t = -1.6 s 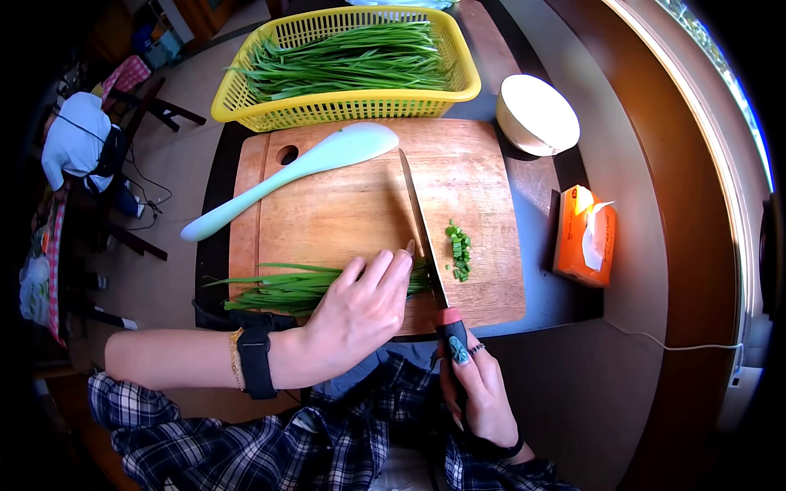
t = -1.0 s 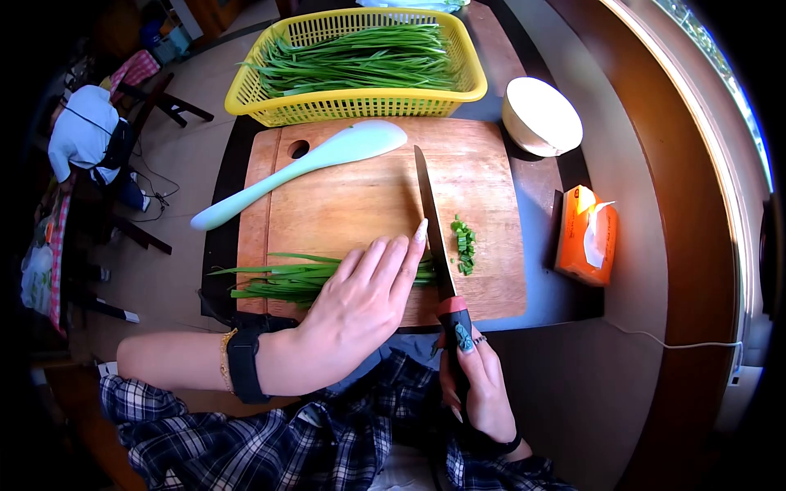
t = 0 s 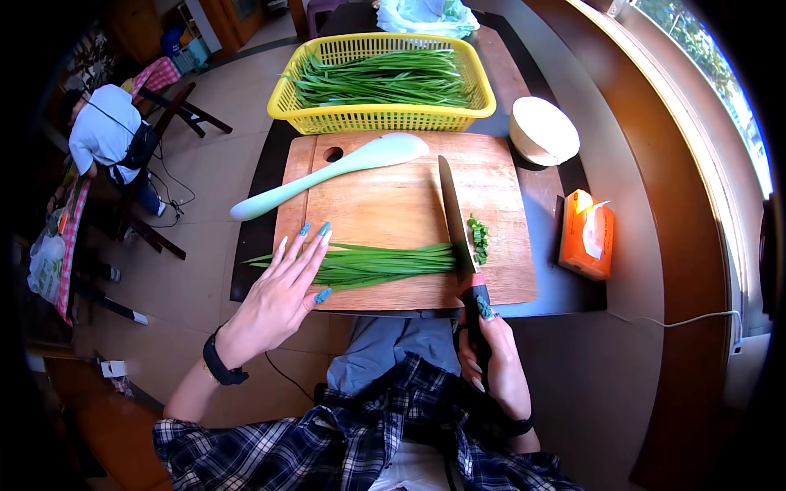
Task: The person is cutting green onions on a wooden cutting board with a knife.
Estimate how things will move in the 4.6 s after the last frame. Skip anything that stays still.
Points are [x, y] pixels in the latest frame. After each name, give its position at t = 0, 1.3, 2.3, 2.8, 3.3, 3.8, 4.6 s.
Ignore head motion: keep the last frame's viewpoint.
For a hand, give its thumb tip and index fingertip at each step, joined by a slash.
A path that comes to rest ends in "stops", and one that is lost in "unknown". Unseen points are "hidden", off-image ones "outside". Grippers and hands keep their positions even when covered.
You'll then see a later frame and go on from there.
kitchen knife with red and black handle: [465, 255] [479, 253] [450, 266] [450, 271] [455, 273] [447, 267] [466, 256]
left hand: [320, 294]/[323, 238] [417, 282]/[428, 243] [415, 282]/[426, 251] [422, 281]/[424, 255] [423, 276]/[424, 258] [424, 274]/[424, 257] [421, 272]/[425, 250]
right hand: [485, 306]/[459, 320] [487, 321]/[469, 315] [458, 335]/[451, 322] [450, 341]/[450, 327] [456, 339]/[455, 322] [455, 326]/[455, 307] [481, 311]/[471, 304]

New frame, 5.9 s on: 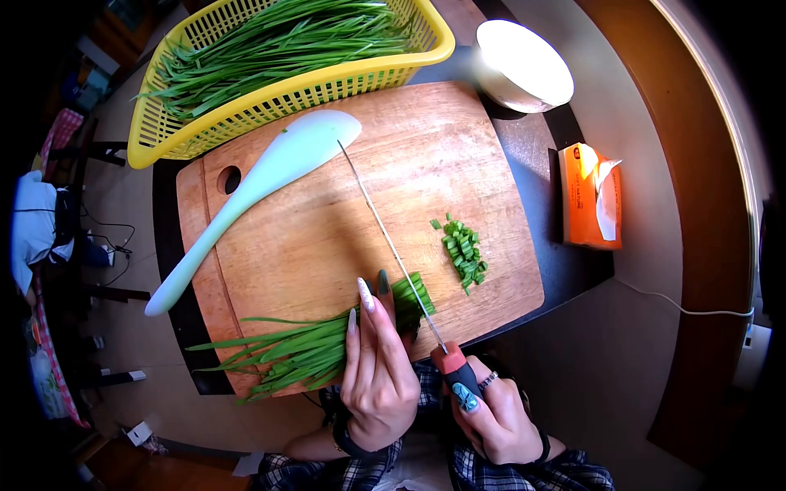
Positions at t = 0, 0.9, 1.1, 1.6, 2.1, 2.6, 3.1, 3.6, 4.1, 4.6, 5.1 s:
kitchen knife with red and black handle: [421, 304] [420, 300] [420, 301] [422, 302] [423, 300] [424, 301] [424, 308] [415, 303] [422, 307] [460, 271] [423, 303]
left hand: [395, 321]/[362, 288] [384, 333]/[391, 302] stops
right hand: [451, 403]/[443, 373] [451, 399]/[440, 371] [452, 403]/[442, 375] [449, 403]/[441, 376] [452, 398]/[441, 372] [453, 401]/[443, 376] [454, 403]/[445, 373] [447, 391]/[437, 356] [452, 391]/[441, 353] [484, 358]/[472, 357] [456, 395]/[438, 370]

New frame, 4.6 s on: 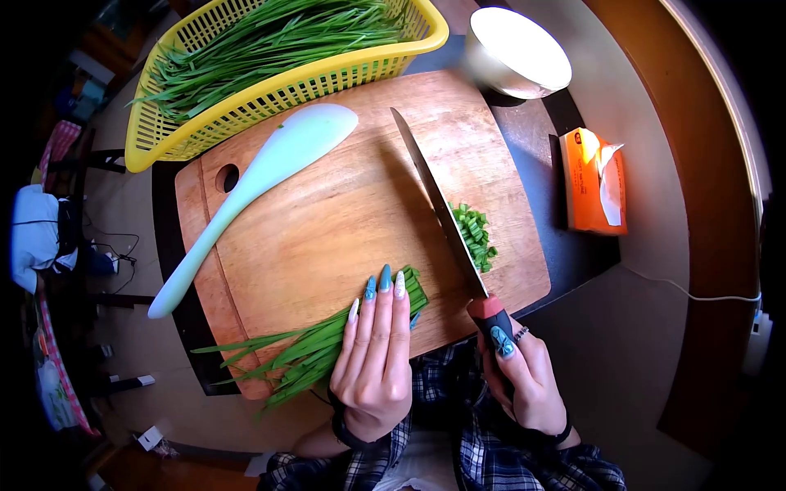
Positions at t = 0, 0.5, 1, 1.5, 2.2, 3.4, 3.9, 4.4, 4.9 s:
kitchen knife with red and black handle: [464, 260] [427, 294] [421, 295] [420, 296] [421, 296] [431, 289] [444, 288] [416, 303] [419, 305]
bunch of green onions: [334, 340] [326, 345] [320, 349] [321, 347] stops
left hand: [394, 317]/[394, 286] [391, 314]/[350, 278] [391, 325]/[363, 282] [395, 325]/[358, 274] [380, 341]/[367, 294] [376, 328]/[387, 293] [377, 329]/[386, 293] unknown
right hand: [491, 349]/[479, 348] [463, 388]/[445, 363] [456, 386]/[438, 360] [456, 385]/[440, 364] [457, 386]/[440, 365] [461, 376]/[447, 354] [468, 382]/[452, 362] [449, 399]/[442, 377] [452, 398]/[445, 376]

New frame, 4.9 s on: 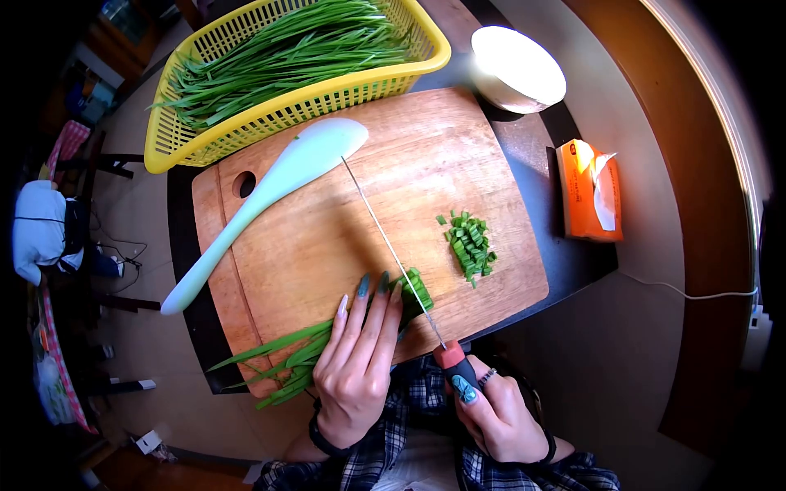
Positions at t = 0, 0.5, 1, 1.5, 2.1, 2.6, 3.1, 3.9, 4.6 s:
kitchen knife with red and black handle: [424, 306] [422, 304] [422, 297] [415, 290] [441, 287] [426, 292] [409, 301] [412, 303] [419, 309]
left hand: [385, 327]/[390, 294] [387, 325]/[390, 296] [388, 323]/[391, 295] [388, 321]/[391, 295] [387, 320]/[391, 292] [390, 319]/[371, 282] [383, 325]/[367, 310] [387, 322]/[364, 298] [385, 319]/[366, 291]
right hand: [455, 394]/[448, 374] [449, 391]/[441, 358] [450, 383]/[441, 352] [449, 374]/[440, 345] [474, 369]/[459, 360] [456, 379]/[442, 365] [440, 394]/[433, 373] [441, 394]/[434, 367] [444, 393]/[436, 362]

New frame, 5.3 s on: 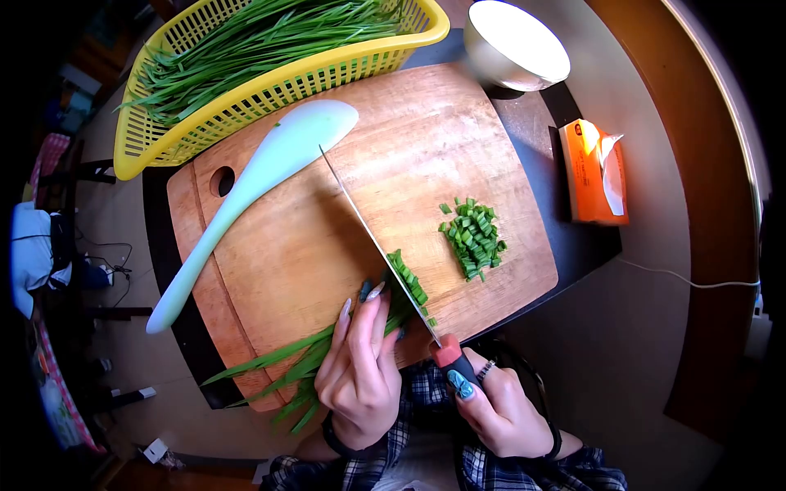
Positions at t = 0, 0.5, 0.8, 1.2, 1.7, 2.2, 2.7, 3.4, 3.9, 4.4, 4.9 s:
kitchen knife with red and black handle: [415, 302] [424, 309] [420, 304] [423, 303] [441, 310] [477, 290] [420, 315] stops
left hand: [385, 323]/[368, 291] [384, 321]/[372, 292] [386, 321]/[368, 290] [385, 321]/[369, 289] [381, 322]/[373, 293] [380, 323]/[373, 296] [383, 324]/[343, 284] [385, 340]/[356, 297] [372, 342]/[372, 303] stops
right hand: [457, 390]/[444, 362] [463, 391]/[449, 363] [465, 388]/[445, 358] [465, 395]/[454, 356] [478, 410]/[469, 388] [517, 355]/[498, 376] [464, 402]/[451, 386] [459, 393]/[449, 386] [462, 398]/[452, 387] [458, 400]/[450, 387] [461, 406]/[455, 391]

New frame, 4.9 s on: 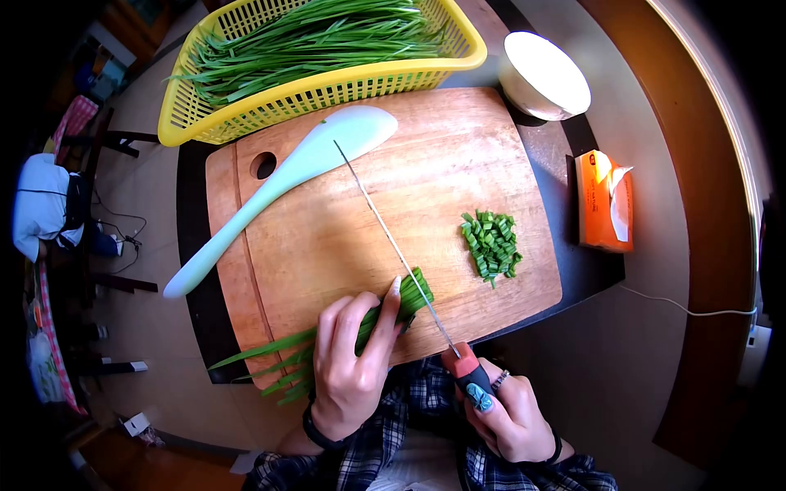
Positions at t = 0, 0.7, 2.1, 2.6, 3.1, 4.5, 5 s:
kitchen knife with red and black handle: [430, 308] [427, 307] [430, 310] [427, 297] [432, 301] [455, 291] [462, 283]
right hand: [462, 399]/[457, 386] [463, 394]/[457, 387] [460, 384]/[451, 362] [466, 372]/[454, 370] [468, 378]/[453, 375] [487, 370]/[470, 364] [495, 356]/[480, 370]

